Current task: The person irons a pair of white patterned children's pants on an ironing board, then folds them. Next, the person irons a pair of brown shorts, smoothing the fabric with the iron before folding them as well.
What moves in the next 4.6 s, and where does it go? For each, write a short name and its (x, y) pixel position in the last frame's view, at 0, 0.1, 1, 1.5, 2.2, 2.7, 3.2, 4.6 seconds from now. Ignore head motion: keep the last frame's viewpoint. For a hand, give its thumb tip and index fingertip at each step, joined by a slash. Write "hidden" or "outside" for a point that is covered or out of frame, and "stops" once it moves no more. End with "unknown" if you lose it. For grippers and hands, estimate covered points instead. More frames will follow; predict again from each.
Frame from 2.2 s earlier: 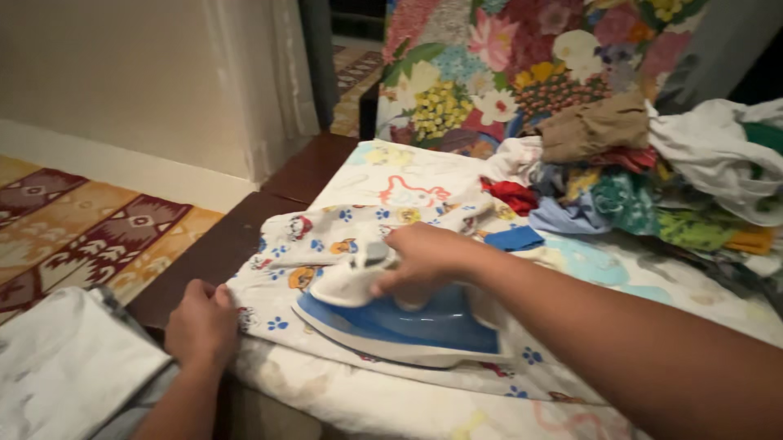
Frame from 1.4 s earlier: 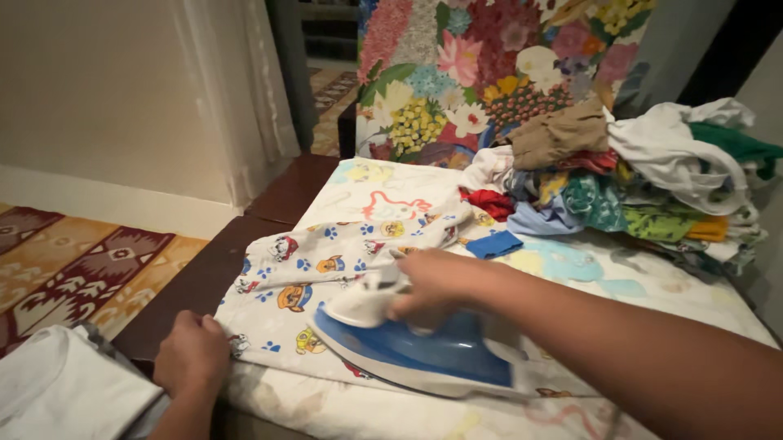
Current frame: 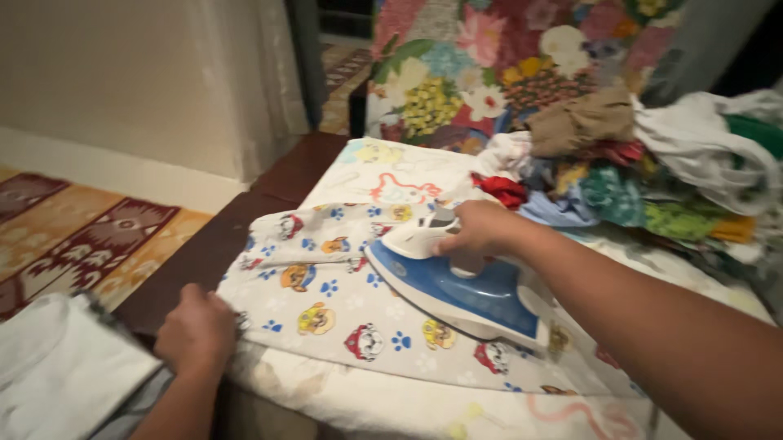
blue and white iron: (462, 284) (467, 296) (437, 331) (665, 258) (777, 243) outside stops
white patterned children's pants: (361, 299) (361, 297) (337, 273) (418, 302) (411, 306) (458, 339) (466, 312) (481, 212)
left hand: (213, 295)/(203, 302) (211, 295)/(200, 304) (207, 295)/(194, 305) (219, 293)/(198, 306) (237, 302)/(214, 288) (422, 291)/(431, 241) (425, 277)/(420, 244) (324, 138)/(355, 124)
right hand: (438, 257)/(455, 237) (447, 272)/(458, 247) (428, 298)/(427, 271) (678, 250)/(687, 238) (742, 283)/(768, 280) (443, 338)/(453, 276) (513, 251)/(485, 242) (569, 240)/(536, 236)

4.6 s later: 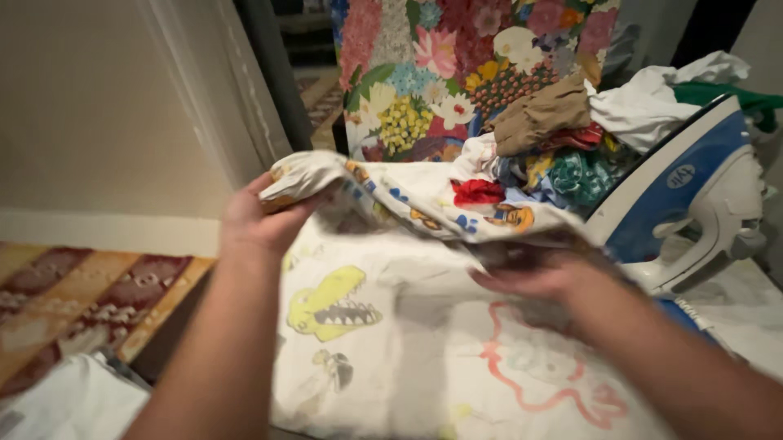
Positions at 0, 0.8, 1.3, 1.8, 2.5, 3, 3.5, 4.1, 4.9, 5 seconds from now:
blue and white iron: (688, 202) (688, 202) (688, 202) (688, 202) (688, 202) (688, 202) (688, 202) (688, 202) (680, 222) (649, 263)
white patterned children's pants: (428, 210) (414, 272) (405, 264) (388, 248) (405, 318) (408, 315) (407, 306) (406, 303) stops
left hand: (275, 171)/(302, 154) (260, 271)/(272, 264) (226, 271)/(240, 266) (207, 290)/(217, 284) (232, 324)/(229, 315) (365, 284)/(373, 261) (379, 286)/(380, 274) (378, 368)/(381, 341) (383, 327)/(391, 306) (368, 316)/(372, 300)
right hand: (513, 220)/(487, 222) (525, 214)/(528, 192) (531, 294)/(549, 251) (533, 164)/(535, 165) (624, 340)/(624, 332) (665, 340)/(676, 329) (670, 307)/(676, 316) (672, 317)/(685, 321) (679, 212)/(704, 204) (628, 243)/(643, 229)

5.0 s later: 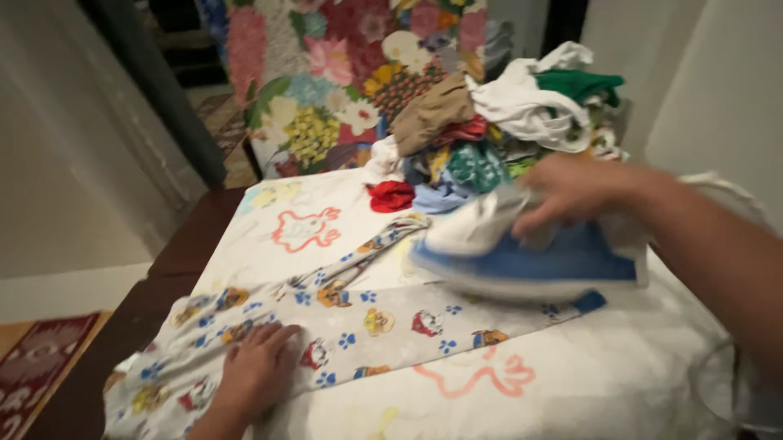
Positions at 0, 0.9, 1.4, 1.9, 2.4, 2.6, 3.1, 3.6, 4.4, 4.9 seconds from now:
blue and white iron: (532, 251) (343, 334) (222, 369) (446, 312) (408, 319) (376, 328) (598, 278) (554, 286) (530, 291) (516, 298)
white patterned children's pants: (336, 324) (247, 349) (181, 430) (297, 339) (297, 337) (274, 343) (327, 330) (324, 333) stops
left hand: (294, 348)/(298, 330) (130, 398)/(101, 411) (89, 402)/(81, 421) (105, 403)/(83, 427) (111, 398)/(87, 423) (123, 400)/(93, 421) (120, 396)/(100, 419) (122, 393)/(107, 401) (227, 348)/(227, 325) (226, 348)/(227, 325)
right hand: (516, 234)/(530, 217) (308, 320)/(329, 288) (166, 364)/(197, 327) (411, 297)/(423, 281) (381, 306)/(398, 282) (347, 317)/(359, 283) (579, 257)/(604, 246) (541, 268)/(536, 246) (518, 274)/(513, 250) (506, 282)/(503, 259)

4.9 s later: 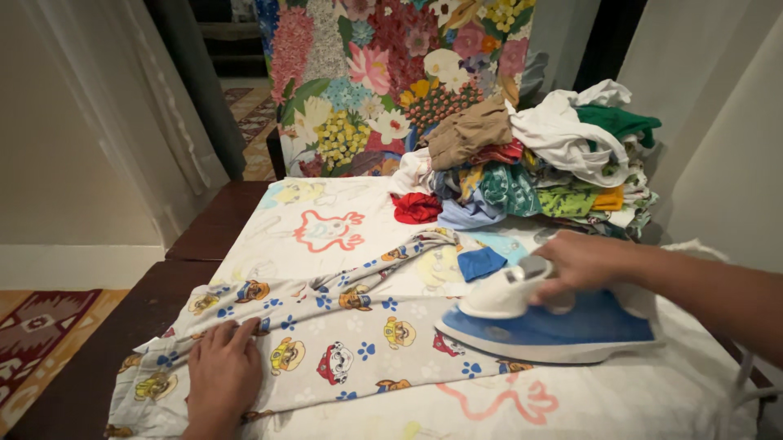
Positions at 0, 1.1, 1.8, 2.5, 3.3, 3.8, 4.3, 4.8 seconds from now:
blue and white iron: (548, 320) (566, 299) (618, 194) (627, 213) stops
white patterned children's pants: (343, 332) (343, 332) (343, 332) (337, 334) (331, 378) (319, 367) (325, 353) (325, 361)
left hand: (250, 343)/(253, 319) (239, 345)/(239, 326) (239, 348)/(238, 326) (165, 341)/(115, 351) (183, 339)/(163, 321) (147, 324)/(143, 321) (321, 364)/(312, 345) (308, 384)/(303, 385)
right hand: (540, 303)/(534, 280) (568, 277)/(574, 262) (626, 224)/(650, 211) (475, 310)/(477, 288) (471, 267)/(483, 260) (509, 216)/(507, 218) (496, 264)/(496, 268) (507, 255)/(503, 260)

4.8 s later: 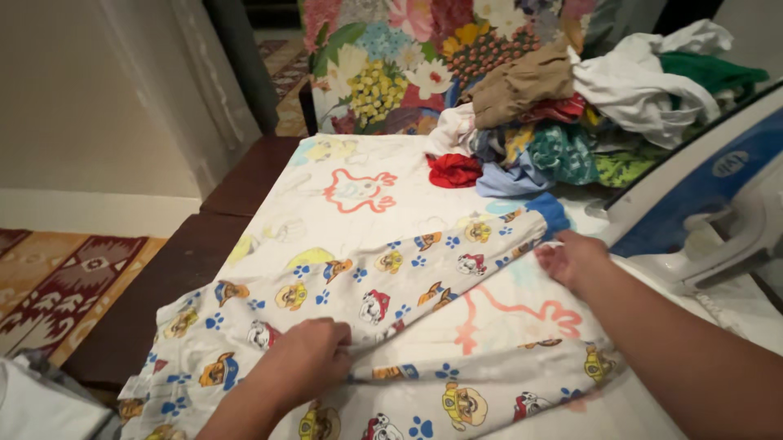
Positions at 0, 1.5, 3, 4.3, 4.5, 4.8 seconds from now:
blue and white iron: (719, 189) (582, 208) (293, 294) (593, 236) (568, 244) (484, 258)
white patterned children's pants: (361, 330) (366, 344) (327, 369) (364, 346) (361, 351) (358, 353)
left hand: (346, 355)/(340, 355) (212, 311)/(174, 299) (139, 324)/(137, 339) (163, 318)/(154, 329) stops
right hand: (561, 236)/(555, 241) (611, 214)/(625, 171) (295, 268)/(295, 247) (593, 210)/(604, 198) (578, 222)/(579, 205) (495, 237)/(482, 219)

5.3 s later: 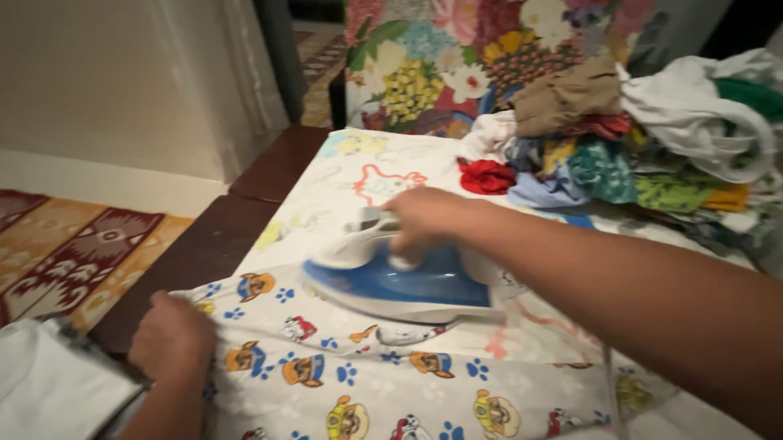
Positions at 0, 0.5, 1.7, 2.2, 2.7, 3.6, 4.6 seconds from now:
blue and white iron: (401, 275) (650, 268) (464, 273) (611, 261) (711, 275) (755, 223) (776, 235)
white patterned children's pants: (373, 348) (379, 338) (377, 342) (369, 330) (364, 334) (363, 337) (364, 326)
left hand: (178, 299)/(169, 310) (180, 297)/(166, 310) (180, 298)/(168, 313) (176, 300)/(162, 311) (177, 302)/(162, 316) (179, 307)/(147, 300) (362, 350)/(364, 336)
right hand: (404, 251)/(400, 233) (641, 233)/(668, 230) (465, 247)/(463, 235) (600, 220)/(625, 221) (707, 241)/(739, 244) (727, 277)/(756, 272) (591, 269)/(588, 278)

